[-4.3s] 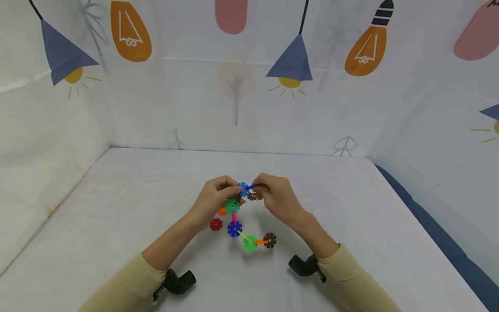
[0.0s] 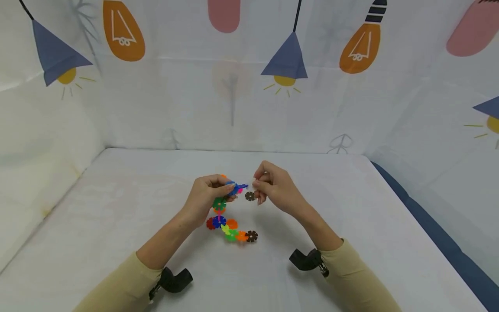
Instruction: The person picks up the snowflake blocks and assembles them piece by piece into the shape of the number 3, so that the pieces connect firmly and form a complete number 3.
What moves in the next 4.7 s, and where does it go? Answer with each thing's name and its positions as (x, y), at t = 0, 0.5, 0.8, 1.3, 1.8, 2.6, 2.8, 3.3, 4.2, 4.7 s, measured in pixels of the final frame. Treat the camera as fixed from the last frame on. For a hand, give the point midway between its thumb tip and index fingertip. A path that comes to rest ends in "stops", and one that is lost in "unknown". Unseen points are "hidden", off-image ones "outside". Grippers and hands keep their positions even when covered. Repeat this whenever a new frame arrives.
white snowflake block: (253, 183) (250, 185) (248, 183) (251, 182) (253, 185) (258, 188) (258, 194) (258, 197) (258, 207) (259, 212)
brown snowflake block: (250, 196) (250, 196) (250, 196) (250, 196) (250, 196) (250, 200) (251, 204) (251, 207) (252, 190) (250, 198)
left hand: (234, 189) (233, 190) (232, 187) (231, 183) (231, 184) (235, 188) (237, 189) (238, 192) (238, 197) (240, 201)
right hand: (254, 184) (251, 186) (250, 184) (253, 182) (254, 197) (252, 203) (253, 205) (251, 207) (254, 192) (249, 198)

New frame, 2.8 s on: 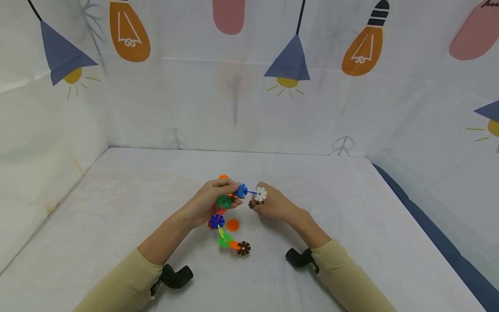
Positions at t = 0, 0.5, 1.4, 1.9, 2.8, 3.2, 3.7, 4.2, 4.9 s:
multicolored snowflake block chain: (223, 205) (223, 205) (222, 208) (224, 209) (237, 175) (241, 160) (230, 165) (227, 165) (233, 171)
white snowflake block: (260, 194) (259, 198) (259, 207) (260, 212) (263, 197) (259, 193) (246, 201) (236, 203) (236, 207)
brown snowflake block: (253, 204) (253, 207) (254, 190) (252, 197) (262, 181) (265, 175) (253, 183) (256, 177) (254, 183)
left hand: (239, 189) (240, 192) (240, 197) (242, 201) (226, 171) (244, 183) (244, 185) (237, 185) (239, 189)
right hand: (255, 206) (252, 208) (255, 193) (251, 198) (262, 182) (265, 175) (252, 182) (255, 176) (252, 183)

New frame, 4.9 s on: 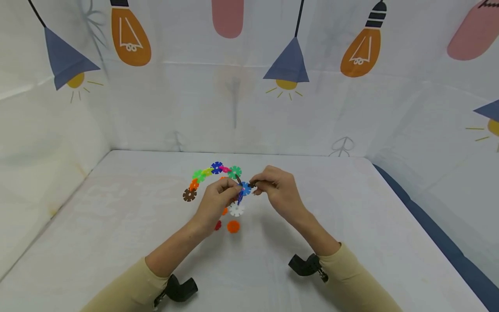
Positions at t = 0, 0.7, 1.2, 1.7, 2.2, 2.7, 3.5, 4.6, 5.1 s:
multicolored snowflake block chain: (233, 172) (230, 170) (224, 168) (221, 167) (220, 166) (220, 165) (225, 164) (230, 165) (231, 167)
white snowflake block: (236, 209) (239, 209) (238, 208) (237, 204) (236, 203) (233, 199) (225, 201) (229, 204) (231, 206)
brown snowflake block: (253, 184) (252, 181) (248, 176) (246, 173) (244, 172) (243, 172) (244, 178) (250, 180) (250, 183)
orange snowflake block: (233, 226) (233, 226) (233, 226) (231, 230) (240, 232) (242, 231) (250, 205) (263, 176) (260, 179)
left hand: (239, 191) (239, 189) (235, 186) (234, 184) (233, 184) (232, 181) (230, 182) (236, 186) (238, 188)
right hand: (252, 184) (251, 180) (241, 223) (229, 234) (240, 233) (243, 233) (252, 207) (263, 176) (260, 180)

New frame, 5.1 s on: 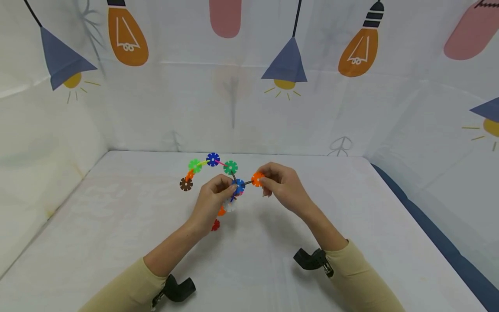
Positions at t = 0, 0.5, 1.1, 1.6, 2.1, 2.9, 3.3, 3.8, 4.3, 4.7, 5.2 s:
multicolored snowflake block chain: (229, 167) (229, 168) (227, 165) (226, 164) (219, 175) (224, 176) (218, 194) (219, 216) (209, 208) (206, 207) (211, 207)
white snowflake block: (229, 206) (227, 206) (226, 205) (223, 203) (223, 213) (225, 222) (226, 226) (226, 240) (217, 227) (216, 227) (223, 227)
brown snowflake block: (248, 183) (246, 185) (245, 182) (242, 182) (242, 184) (243, 188) (235, 199) (229, 210) hidden hidden hidden
orange snowflake block: (258, 179) (255, 182) (254, 180) (251, 180) (247, 185) (252, 182) (242, 193) (236, 202) (223, 189) (220, 189) (224, 188)
left hand: (236, 188) (234, 190) (233, 187) (237, 185) (243, 188) (228, 201) (230, 193) (231, 211) (214, 199) (210, 197) (215, 196)
right hand: (258, 180) (255, 183) (254, 179) (251, 180) (248, 185) (253, 182) (245, 192) (238, 202) (233, 202) (219, 225) (221, 240)

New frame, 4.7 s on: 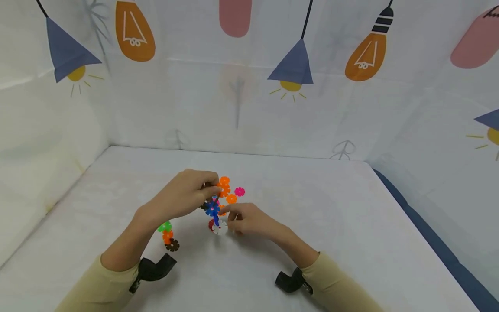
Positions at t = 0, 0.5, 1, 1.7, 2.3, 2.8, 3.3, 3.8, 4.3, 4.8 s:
multicolored snowflake block chain: (210, 207) (215, 207) (214, 208) (214, 207) (214, 208) (216, 206) (218, 207) (220, 209) stops
white snowflake block: (220, 228) (227, 228) (225, 228) (224, 228) (225, 227) (225, 227) (227, 230) (231, 233) stops
orange snowflake block: (225, 190) (228, 188) (228, 189) (227, 189) (228, 188) (230, 188) (232, 189) (234, 190) stops
red snowflake block: (212, 224) (212, 224) (225, 240) (228, 242) (233, 231) (239, 204) (246, 190) (246, 185) (245, 188) (245, 190)
left hand: (214, 197) (219, 196) (219, 198) (219, 197) (219, 196) (223, 195) (225, 196) stops
right hand: (221, 225) (223, 241) (225, 243) (227, 246) (232, 232) (240, 205) (246, 190) (248, 188) (246, 192) (245, 195)

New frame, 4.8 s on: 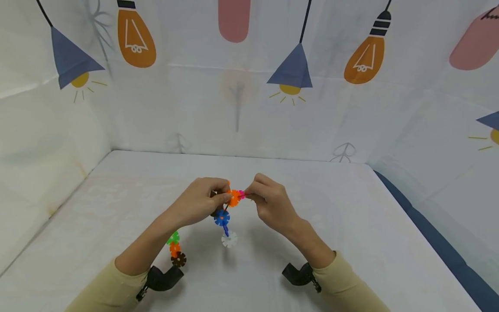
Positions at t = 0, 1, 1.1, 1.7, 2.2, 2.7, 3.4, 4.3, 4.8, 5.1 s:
multicolored snowflake block chain: (218, 216) (220, 214) (212, 217) (203, 218) (206, 221) (212, 223) (212, 222) (207, 216) stops
white snowflake block: (229, 239) (232, 235) (235, 236) (238, 232) (247, 223) (254, 220) (254, 224) (245, 224) stops
orange snowflake block: (234, 197) (233, 193) (232, 196) (227, 195) (226, 192) (226, 192) (228, 193) (225, 190) stops
red snowflake block: (243, 193) (242, 191) (239, 191) (235, 188) (230, 182) stops
orange snowflake block: (232, 203) (232, 203) (232, 203) (232, 203) (232, 203) hidden hidden (237, 204) (244, 179) (245, 177)
left hand: (226, 203) (229, 199) (230, 199) (225, 197) (222, 194) (223, 194) (226, 194) (223, 190) stops
right hand: (245, 198) (243, 194) (242, 194) (239, 200) (233, 207) (230, 214) (232, 218) (235, 208) (242, 179) (244, 175)

